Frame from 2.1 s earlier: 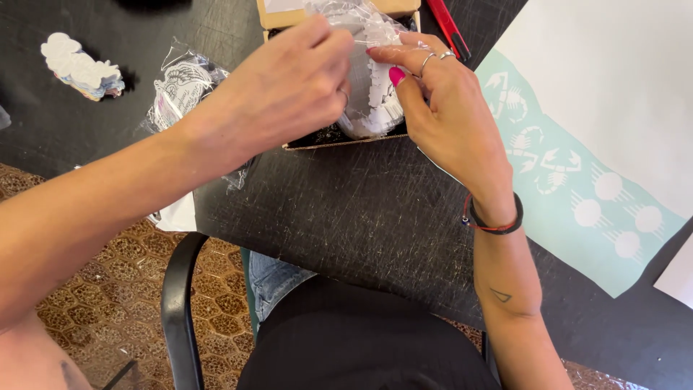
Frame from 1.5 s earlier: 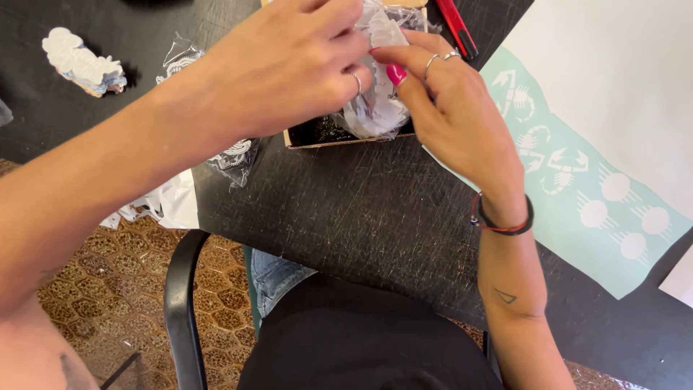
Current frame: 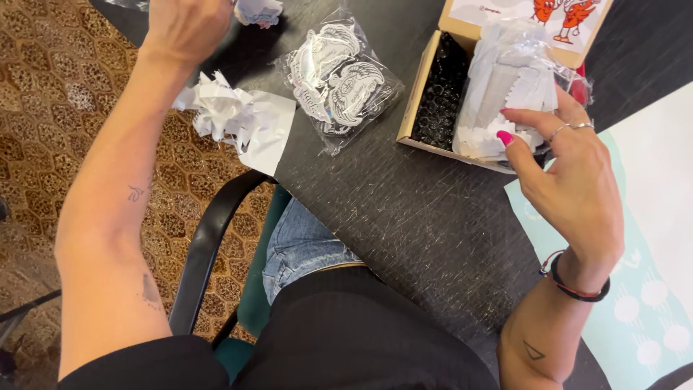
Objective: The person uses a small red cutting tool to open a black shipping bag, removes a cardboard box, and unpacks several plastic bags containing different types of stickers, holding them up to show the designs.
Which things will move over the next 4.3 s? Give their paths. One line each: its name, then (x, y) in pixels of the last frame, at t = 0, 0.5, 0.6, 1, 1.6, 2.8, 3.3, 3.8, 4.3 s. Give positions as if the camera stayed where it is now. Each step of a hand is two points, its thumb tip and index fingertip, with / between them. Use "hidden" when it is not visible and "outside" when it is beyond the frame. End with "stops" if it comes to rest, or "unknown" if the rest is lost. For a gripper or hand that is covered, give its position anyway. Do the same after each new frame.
clear plastic bag of white-backed stickers: (509, 95) (517, 101) (520, 108) (529, 113) (519, 107) (514, 107) (517, 108) (514, 103) (528, 86)
long NC Detailing sticker: hidden hidden hidden hidden hidden hidden (544, 76) (537, 68) (536, 87)
right hand: (513, 141)/(504, 115) (513, 136)/(505, 121) (500, 138)/(506, 118) (544, 124)/(529, 109) (534, 126)/(525, 102) (538, 131)/(525, 115) (516, 109)/(511, 112) (531, 100)/(527, 126) (515, 106)/(534, 87)

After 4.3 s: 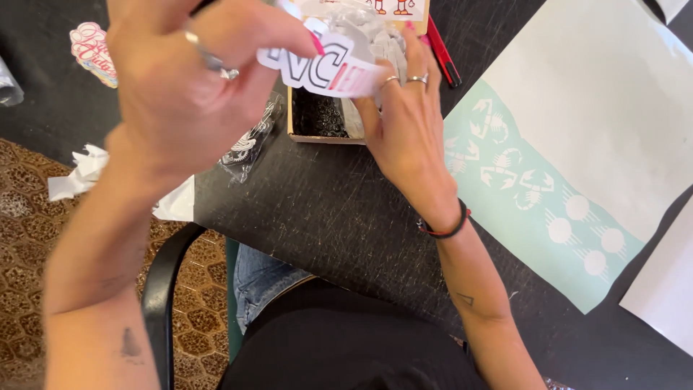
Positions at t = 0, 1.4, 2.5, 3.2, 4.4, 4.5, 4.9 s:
long NC Detailing sticker: (323, 67) (295, 169) (289, 167) (284, 188) (315, 165) stops
left hand: (254, 23)/(305, 48) (301, 130)/(319, 97) (299, 127)/(316, 103) (316, 153)/(318, 161) (314, 125)/(324, 125) (313, 122)/(321, 120) (312, 118)/(322, 120)
right hand: (360, 84)/(372, 62) (335, 109)/(318, 103) (332, 116)/(313, 113) (354, 128)/(336, 131) (363, 124)/(343, 120) (359, 124)/(342, 105) (357, 128)/(322, 118)

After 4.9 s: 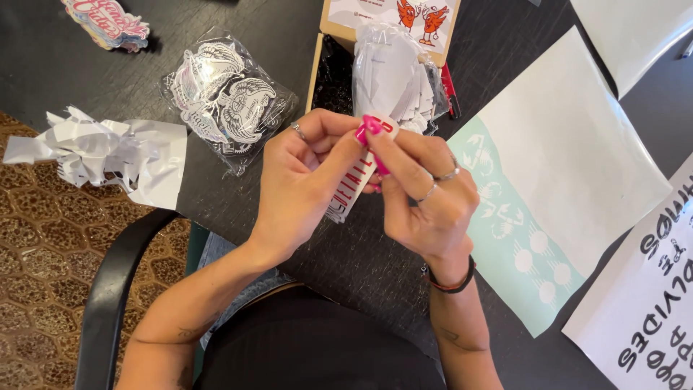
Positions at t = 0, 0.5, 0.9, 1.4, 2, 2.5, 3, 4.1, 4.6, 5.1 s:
long NC Detailing sticker: (355, 175) (355, 176) (353, 175) (363, 169) (369, 167) (375, 167) (392, 174) (339, 164) (351, 157) (365, 165)
left hand: (365, 133)/(369, 136) (362, 133)/(367, 135) (359, 132)/(367, 131) (364, 137)/(370, 133) (365, 143)/(371, 131) (372, 146)/(377, 138) (381, 166)/(397, 148) (344, 57)/(324, 83) (346, 77)/(347, 106) (380, 200)/(391, 161)
right hand: (401, 149)/(376, 135) (398, 155)/(382, 133) (397, 151)/(381, 130) (400, 146)/(399, 123) (393, 142)/(396, 143) (409, 143)/(402, 132) (427, 144)/(423, 151) (344, 214)/(357, 232) (374, 191)/(377, 204) (397, 141)/(398, 143)

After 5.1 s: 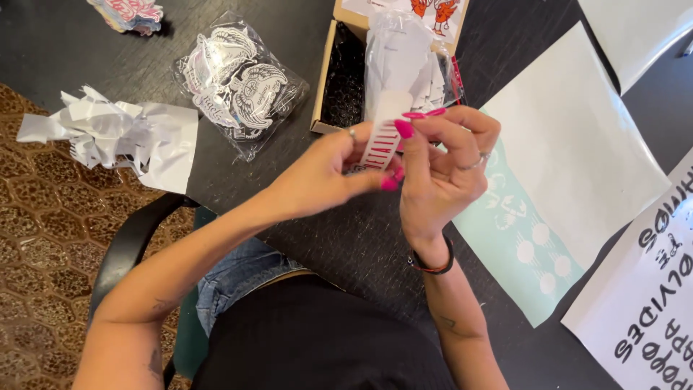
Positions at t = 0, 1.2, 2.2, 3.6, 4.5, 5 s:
clear plastic bag of white-backed stickers: (409, 67) (409, 67) (409, 67) (429, 74) (406, 60) (404, 53)
long NC Detailing sticker: (381, 145) (355, 73) (512, 92) (477, 60) (412, 53) hidden
left hand: (394, 181)/(404, 143) (159, 11)/outside (358, 79)/(380, 64) (424, 2)/(412, 8) (385, 32)/outside (390, 28)/(380, 27)
right hand: (414, 121)/(416, 122) (377, 132)/(362, 146) (604, 99)/(588, 91) (484, 60)/(486, 67) (426, 60)/(420, 45) (415, 75)/(420, 100)

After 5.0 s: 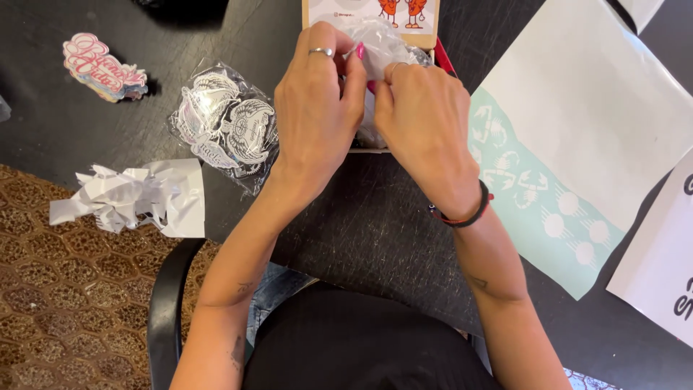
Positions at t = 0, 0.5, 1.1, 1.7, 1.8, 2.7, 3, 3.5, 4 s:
clear plastic bag of white-backed stickers: (377, 70) (379, 77) (371, 69) (396, 88) stops
small orange and black 'el más' sticker: hidden hidden hidden hidden hidden hidden (424, 129) (407, 138) (396, 140)
left hand: (353, 57)/(343, 59) (360, 67)/(342, 70) (364, 76)/(351, 88) (389, 100)/(398, 98) (392, 96)/(399, 105) (385, 83)/(401, 89) (409, 134)/(409, 143) (409, 174)/(383, 108) (393, 159)/(381, 133)
right hand: (393, 88)/(403, 112) (377, 90)/(391, 69) (373, 77)/(372, 77) (502, 80)/(488, 73) (504, 85)/(489, 77) (519, 86)/(506, 83) (467, 109)/(435, 135) (436, 126)/(431, 151) (422, 129)/(415, 153)

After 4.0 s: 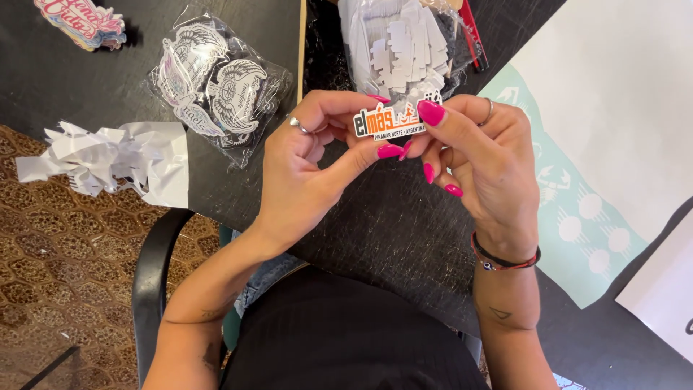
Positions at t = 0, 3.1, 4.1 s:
open cardboard box: (377, 56) (386, 77) (425, 42)
clear plastic bag of white-backed stickers: (398, 50) (401, 27) (439, 66)
small orange and black 'el más' sticker: (395, 119) outside hidden
left hand: (388, 143)/(377, 109) outside (422, 88)/(434, 75)
right hand: (429, 109)/(417, 136) (462, 16)/outside (497, 88)/(485, 79)

